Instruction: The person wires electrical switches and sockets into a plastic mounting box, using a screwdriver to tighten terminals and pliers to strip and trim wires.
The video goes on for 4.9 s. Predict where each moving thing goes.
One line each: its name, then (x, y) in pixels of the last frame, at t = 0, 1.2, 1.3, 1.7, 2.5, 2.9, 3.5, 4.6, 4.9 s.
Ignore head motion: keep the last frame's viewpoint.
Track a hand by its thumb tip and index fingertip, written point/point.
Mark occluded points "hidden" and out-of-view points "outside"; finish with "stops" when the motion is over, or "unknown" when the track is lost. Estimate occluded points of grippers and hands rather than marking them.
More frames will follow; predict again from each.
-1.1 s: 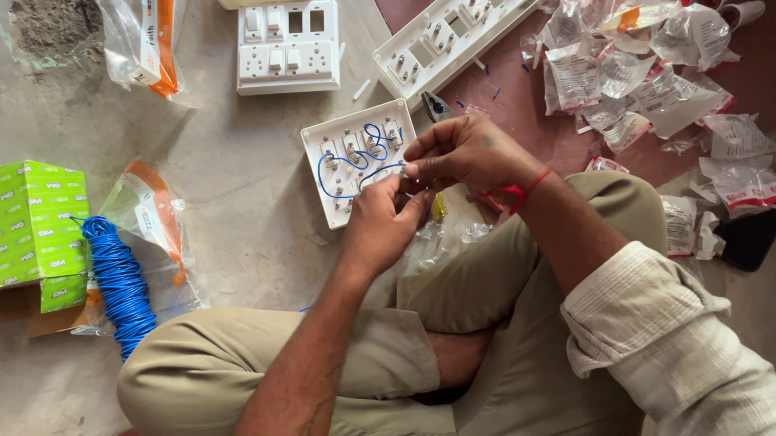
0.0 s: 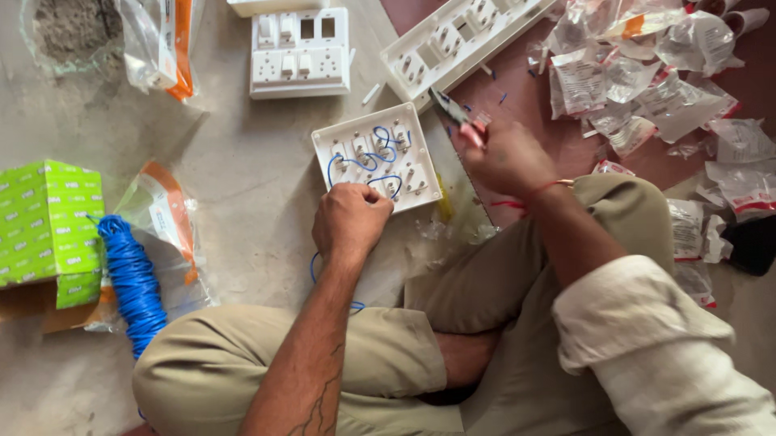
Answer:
red-handled pliers: (468, 127) (422, 240) (421, 240) (419, 242) (413, 247) (414, 244) (413, 248) (484, 148) (472, 140)
length of blue wire: (316, 257) (339, 257) (340, 257) (336, 256) (334, 255) (332, 252) (335, 255) (304, 242) (300, 237)
left hand: (386, 202)/(382, 200) (385, 207)/(380, 207) (383, 205)/(381, 205) (377, 205)/(377, 208) (373, 205)/(375, 210) (375, 198)/(378, 202) (379, 197)/(380, 198) (353, 182)/(342, 181) (317, 191)/(321, 173)
right hand: (467, 144)/(489, 153) (425, 275)/(429, 282) (422, 274)/(429, 283) (417, 275)/(428, 286) (413, 277)/(414, 288) (400, 266)/(402, 268) (407, 261)/(398, 269) (476, 165)/(493, 158) (459, 180)/(491, 120)

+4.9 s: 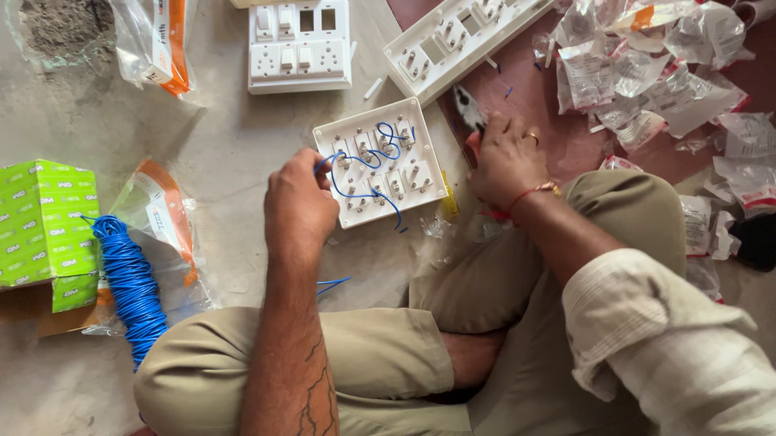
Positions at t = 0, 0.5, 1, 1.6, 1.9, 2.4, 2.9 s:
length of blue wire: (303, 236) (293, 249) (288, 238) (294, 253) (311, 252) stops
left hand: (320, 190)/(324, 172) (359, 195)/(357, 156) (371, 174)/(353, 163) (354, 165)/(335, 171) (345, 170)/(330, 166) (348, 176)/(331, 182) (346, 179)/(324, 181)
right hand: (464, 177)/(497, 116) (411, 200)/(403, 171) (414, 204)/(407, 172) (413, 202)/(405, 173) (409, 205)/(404, 173) (406, 204)/(403, 173) (406, 200)/(400, 168)

